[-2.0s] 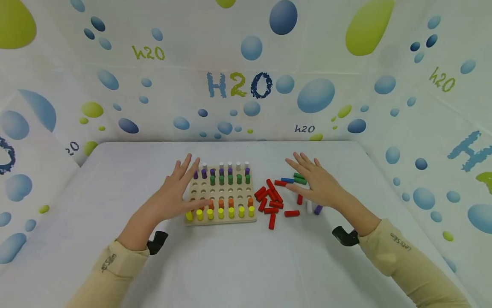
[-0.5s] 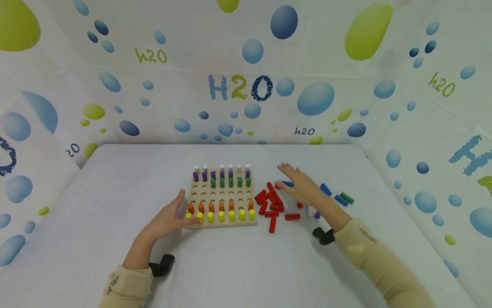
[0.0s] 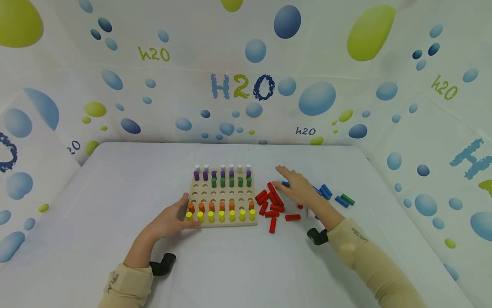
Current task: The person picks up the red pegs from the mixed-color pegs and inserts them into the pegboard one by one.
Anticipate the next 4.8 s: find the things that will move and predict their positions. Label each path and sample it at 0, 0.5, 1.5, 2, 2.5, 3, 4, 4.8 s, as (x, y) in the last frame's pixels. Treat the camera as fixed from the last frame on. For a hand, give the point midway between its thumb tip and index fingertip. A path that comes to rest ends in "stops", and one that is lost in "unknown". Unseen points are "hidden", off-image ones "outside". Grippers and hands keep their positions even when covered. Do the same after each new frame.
red wooden peg: (271, 187) (271, 187) (271, 187) (271, 187) (271, 187) (271, 185) (269, 182) (262, 178)
right hand: (269, 176) (266, 176) (263, 184) (263, 187) (263, 187) (263, 187) (261, 182) (253, 176)

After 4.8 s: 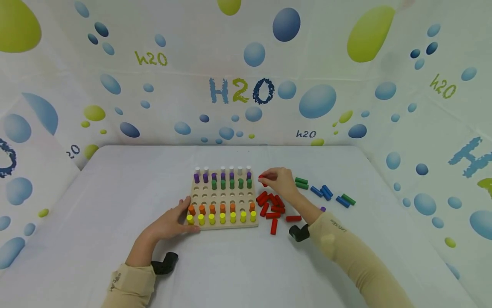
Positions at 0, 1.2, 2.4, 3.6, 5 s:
red wooden peg: (263, 181) (234, 182) (204, 190) (196, 194) (196, 196)
right hand: (254, 178) (225, 179) (195, 185) (189, 191) (189, 194)

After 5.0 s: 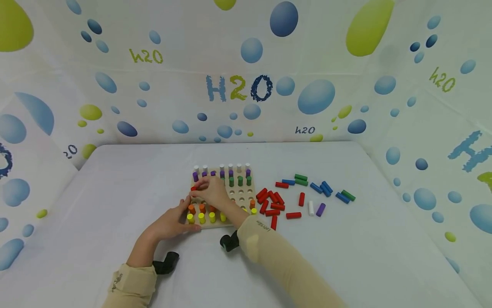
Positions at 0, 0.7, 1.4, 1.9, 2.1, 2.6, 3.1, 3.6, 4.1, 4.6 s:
right hand: (187, 190) (190, 185) (205, 184) (224, 182) (229, 181) (244, 180) (257, 179) (265, 179) (268, 183) (269, 185)

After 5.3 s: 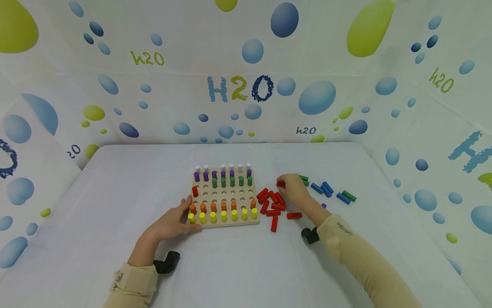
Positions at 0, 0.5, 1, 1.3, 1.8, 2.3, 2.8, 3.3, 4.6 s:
red wooden peg: (281, 184) (281, 184) (279, 183) (280, 183) (282, 183) (284, 181) (283, 183) (280, 183) (264, 183)
right hand: (272, 185) (273, 185) (274, 185) (274, 186) (274, 185) (276, 183) (274, 181) (273, 179) (257, 180)

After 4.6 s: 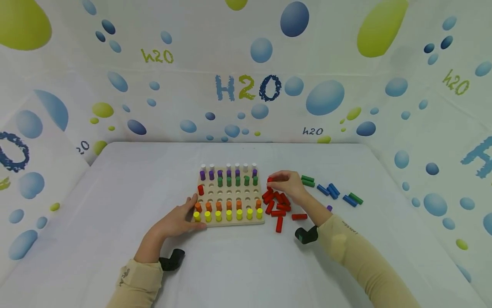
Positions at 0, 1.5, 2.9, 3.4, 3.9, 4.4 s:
red wooden peg: (270, 183) (244, 186) (215, 189) (210, 189) stops
right hand: (263, 180) (236, 183) (206, 186) (202, 186) stops

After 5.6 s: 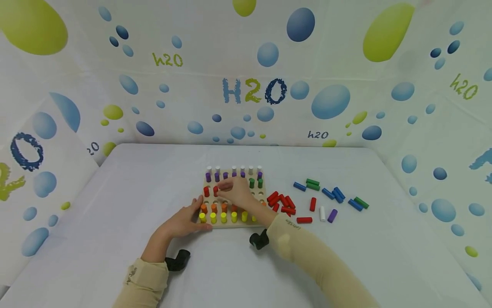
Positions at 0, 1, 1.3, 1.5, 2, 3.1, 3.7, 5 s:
right hand: (211, 189) (233, 190) (239, 190) (243, 190) (252, 192) (266, 195) (265, 197) (267, 193)

